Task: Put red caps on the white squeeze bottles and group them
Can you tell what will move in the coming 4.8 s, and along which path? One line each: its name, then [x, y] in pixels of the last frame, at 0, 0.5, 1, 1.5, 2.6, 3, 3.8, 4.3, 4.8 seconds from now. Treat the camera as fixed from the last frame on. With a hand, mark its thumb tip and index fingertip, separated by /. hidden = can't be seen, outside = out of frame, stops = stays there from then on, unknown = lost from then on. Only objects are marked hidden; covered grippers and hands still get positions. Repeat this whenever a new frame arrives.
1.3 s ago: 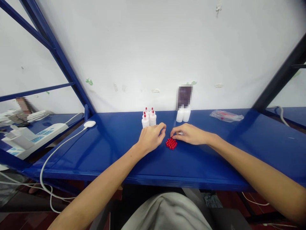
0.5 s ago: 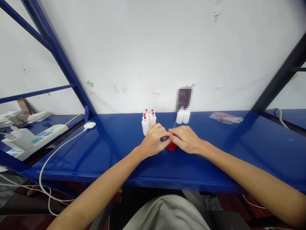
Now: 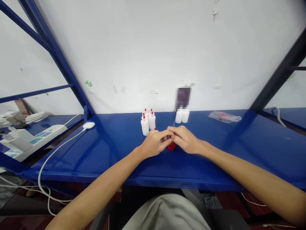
white squeeze bottle: [170, 130] [165, 127] [155, 132] [153, 129] stops
small red cap: [163, 127] [160, 125] [154, 126] stops
left hand: [172, 140]/[173, 138] [163, 128]/[163, 127] [154, 128]/[153, 127] [167, 135]/[168, 132] [170, 140]/[169, 141] [170, 140]/[171, 139] [154, 123]/[154, 122] [156, 126]/[156, 122] [168, 137]/[168, 137]
right hand: [171, 137]/[174, 140] [172, 125]/[174, 133] [177, 141]/[174, 140] [176, 140]/[173, 140] [172, 140]/[164, 135] [172, 140]/[165, 135] [186, 115]/[187, 111] [192, 101]/[195, 95] [185, 106]/[185, 100]

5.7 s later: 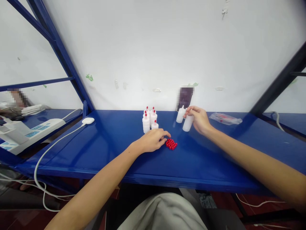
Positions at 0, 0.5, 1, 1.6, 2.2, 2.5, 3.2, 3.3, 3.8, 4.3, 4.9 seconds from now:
white squeeze bottle: [188, 123] [181, 128] [182, 132] [180, 133] [157, 117] [156, 122] [158, 125] stops
white squeeze bottle: hidden hidden hidden hidden [183, 127] [183, 128] [182, 128] [182, 127] [180, 132] stops
small red cap: hidden [171, 130] [175, 131] [166, 125] [158, 120] stops
left hand: [167, 139]/[171, 138] [170, 132]/[171, 131] [172, 135]/[175, 132] [173, 137]/[178, 132] [154, 117]/[154, 116] [155, 121]/[156, 118] [168, 140]/[173, 139] [169, 140]/[172, 140] [173, 133]/[175, 130] [173, 137]/[176, 135] [174, 136]/[176, 134]
right hand: [188, 114]/[188, 111] [175, 130]/[173, 129] [171, 134]/[175, 138] [172, 132]/[175, 140] [176, 128]/[177, 131] [176, 128]/[177, 130] [174, 127]/[177, 133] [173, 127]/[175, 130] [174, 132]/[177, 137] [172, 133]/[174, 140] [171, 133]/[174, 139]

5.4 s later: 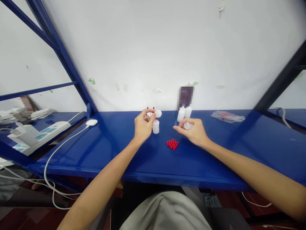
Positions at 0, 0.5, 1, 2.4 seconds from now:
white squeeze bottle: [156, 114] [156, 118] [155, 121] hidden
white squeeze bottle: [188, 126] [186, 125] [189, 124] [180, 131]
left hand: [156, 114]/[155, 114] [155, 116]/[156, 113] [156, 118]/[158, 113] [173, 132]/[177, 131]
right hand: [175, 127]/[180, 130] [177, 124]/[179, 130] [182, 123]/[183, 128] [172, 130]/[175, 138]

